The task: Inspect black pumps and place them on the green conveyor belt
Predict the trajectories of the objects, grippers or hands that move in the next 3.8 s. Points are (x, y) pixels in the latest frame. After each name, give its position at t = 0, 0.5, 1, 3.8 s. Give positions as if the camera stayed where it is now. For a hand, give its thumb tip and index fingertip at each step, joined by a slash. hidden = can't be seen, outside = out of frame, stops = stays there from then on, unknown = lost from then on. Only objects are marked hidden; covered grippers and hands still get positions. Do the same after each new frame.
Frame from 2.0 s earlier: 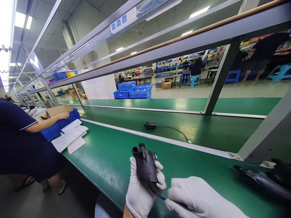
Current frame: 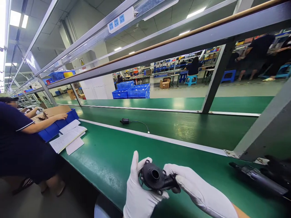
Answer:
black pump with wire: (156, 177) (157, 176) (160, 185) (157, 118)
left hand: (158, 193)/(134, 153) (160, 192)/(133, 152) (142, 171)/(123, 152) (162, 169)/(159, 163)
right hand: (174, 173)/(174, 187) (171, 171)/(173, 186) (175, 194)/(167, 189) (186, 168)/(184, 159)

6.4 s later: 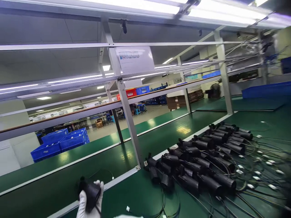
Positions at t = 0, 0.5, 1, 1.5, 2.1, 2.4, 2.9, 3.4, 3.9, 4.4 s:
black pump with wire: (90, 193) (99, 204) (94, 217) outside outside outside outside outside outside outside
left hand: (87, 187)/(87, 178) (90, 204)/(98, 192) (81, 217)/(99, 201) outside/(99, 209) outside/(93, 207) outside outside outside outside outside
right hand: outside (112, 205)/(118, 214) outside outside outside outside outside outside (115, 217)/outside (112, 217)/outside

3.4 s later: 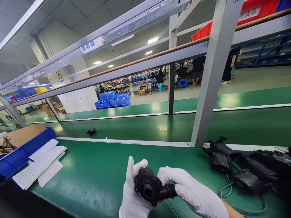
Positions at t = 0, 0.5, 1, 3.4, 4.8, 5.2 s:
black pump with wire: (151, 187) (150, 180) (148, 178) (109, 127) stops
black pump with wire: hidden hidden hidden (202, 151) (125, 167) (123, 175)
left hand: (160, 192)/(130, 158) (157, 195)/(127, 156) (156, 194)/(128, 156) (138, 177)/(135, 168) (117, 163)/(130, 153) (111, 170)/(128, 157)
right hand: (176, 188)/(167, 192) (171, 176)/(165, 188) (167, 173)/(164, 187) (203, 161)/(197, 145) (146, 191)/(158, 197) (145, 192)/(157, 198)

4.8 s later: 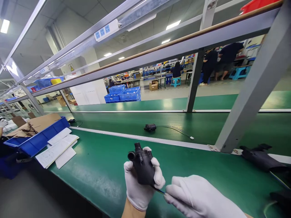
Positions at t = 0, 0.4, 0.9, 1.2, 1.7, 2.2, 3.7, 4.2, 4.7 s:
black pump with wire: (143, 166) (141, 174) (158, 174) (161, 180) (162, 181) (175, 147) hidden (232, 124) (232, 124)
black pump with wire: hidden hidden outside outside outside outside outside outside (248, 185)
left hand: (133, 160)/(147, 151) (127, 166)/(146, 155) (161, 182)/(134, 148) (157, 188)/(135, 154) (165, 187)/(138, 155) (125, 161)/(127, 154) unknown
right hand: (166, 194)/(180, 202) (164, 195)/(178, 204) (189, 176)/(179, 184) (182, 178)/(175, 185) (172, 183)/(173, 185) (193, 145)/(189, 159) unknown

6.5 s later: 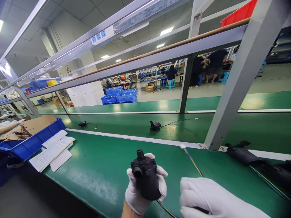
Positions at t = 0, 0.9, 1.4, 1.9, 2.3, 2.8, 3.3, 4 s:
black pump with wire: (146, 176) (146, 177) (147, 187) (163, 188) (161, 186) (158, 178) (162, 183) (166, 188)
left hand: (127, 169)/(149, 156) (131, 164)/(156, 166) (131, 175)/(157, 173) (175, 204)/(134, 156) (172, 198)/(133, 155) (167, 195)/(133, 153) (176, 197)/(137, 155) (143, 166)/(132, 149)
right hand: (178, 206)/outside (191, 186)/(189, 196) (192, 191)/(191, 200) (201, 204)/(182, 205) (191, 196)/(179, 199) (183, 184)/(177, 191) (170, 189)/(173, 191) (183, 197)/(177, 194)

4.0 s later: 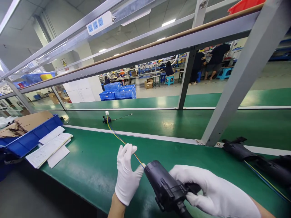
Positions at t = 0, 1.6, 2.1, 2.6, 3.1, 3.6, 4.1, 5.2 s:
black pump with wire: (165, 185) hidden (174, 131) stops
black pump with wire: (237, 150) hidden hidden (165, 168) (125, 152) (132, 160) (133, 169) (146, 171)

